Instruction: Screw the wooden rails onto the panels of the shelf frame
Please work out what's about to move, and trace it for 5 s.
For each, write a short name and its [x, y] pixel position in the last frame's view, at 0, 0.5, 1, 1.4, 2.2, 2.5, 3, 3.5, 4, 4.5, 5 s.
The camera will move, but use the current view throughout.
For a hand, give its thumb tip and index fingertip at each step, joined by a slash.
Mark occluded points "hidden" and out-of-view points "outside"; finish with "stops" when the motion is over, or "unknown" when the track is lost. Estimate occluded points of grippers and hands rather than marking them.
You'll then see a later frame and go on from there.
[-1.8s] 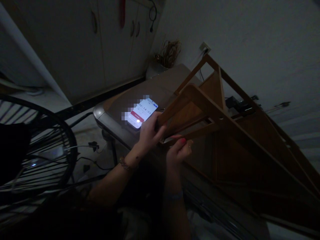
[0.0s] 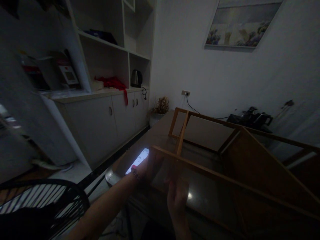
right hand: [172, 181]/[168, 184] [172, 181]/[168, 183] [172, 181]/[169, 182] [171, 181]/[167, 183] [171, 181]/[167, 182] [171, 181]/[167, 183] [171, 181]/[167, 183] [172, 180]/[167, 181] [197, 208]/[195, 192] [203, 210]/[202, 202] [184, 209]/[178, 210]

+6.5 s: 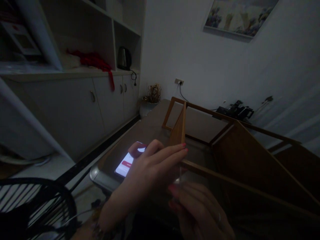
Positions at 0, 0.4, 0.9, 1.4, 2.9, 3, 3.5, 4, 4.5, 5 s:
right hand: [175, 196]/[171, 192] [176, 197]/[172, 196] [176, 197]/[171, 193] [167, 192]/[165, 191] [174, 201]/[160, 189] [176, 207]/[160, 191] [174, 205]/[161, 198] [164, 196]/[164, 198] [166, 188]/[159, 181] [175, 199]/[167, 192]

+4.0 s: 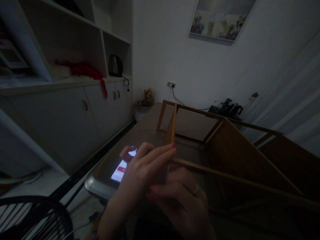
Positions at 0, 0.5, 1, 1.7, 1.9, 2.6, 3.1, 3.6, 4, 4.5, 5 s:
right hand: [155, 192]/[155, 194] [155, 184]/[149, 178] [163, 193]/[155, 187] [164, 189]/[157, 172] [175, 200]/[159, 175] [164, 200]/[156, 188] [160, 205]/[154, 191] [151, 186]/[145, 180] [161, 196]/[151, 181] [168, 192]/[162, 184] [170, 198]/[159, 183]

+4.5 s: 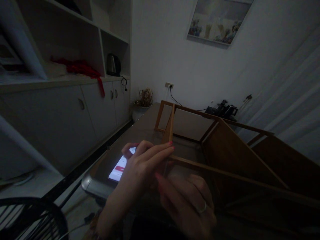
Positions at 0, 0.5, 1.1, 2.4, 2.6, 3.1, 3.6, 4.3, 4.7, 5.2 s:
right hand: [166, 187]/[160, 179] [168, 191]/[157, 178] [155, 180]/[152, 175] [165, 193]/[151, 187] [157, 191]/[155, 190] [169, 177]/[160, 168] [170, 186]/[165, 176] [162, 194]/[151, 176] [159, 191]/[153, 186] [171, 180]/[162, 172]

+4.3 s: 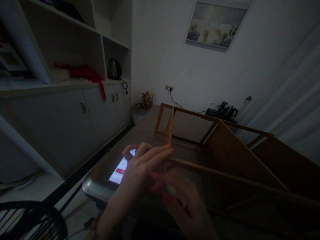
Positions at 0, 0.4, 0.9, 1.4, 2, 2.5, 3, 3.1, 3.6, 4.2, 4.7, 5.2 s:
small metal hex key: [166, 169] [166, 168] [166, 168] [165, 168] [165, 169] [164, 170] [164, 172] [165, 172] [156, 184] [155, 184] [165, 169] [159, 201]
right hand: [161, 195]/[150, 178] [158, 192]/[152, 188] [170, 181]/[161, 173] [165, 191]/[158, 178] [165, 189]/[156, 184] [161, 183]/[156, 187] [163, 184]/[157, 186] [162, 183]/[158, 183] [164, 174]/[158, 172] [164, 173]/[158, 173] [159, 182]/[158, 176] [153, 236]/[154, 230]

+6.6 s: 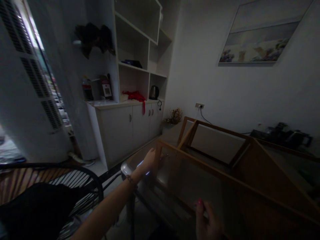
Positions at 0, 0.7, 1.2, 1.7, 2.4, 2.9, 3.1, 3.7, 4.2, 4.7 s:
left hand: [164, 161]/[163, 161] [165, 161]/[166, 157] [160, 161]/[161, 161] [163, 164]/[164, 163] [170, 160]/[170, 157] unknown

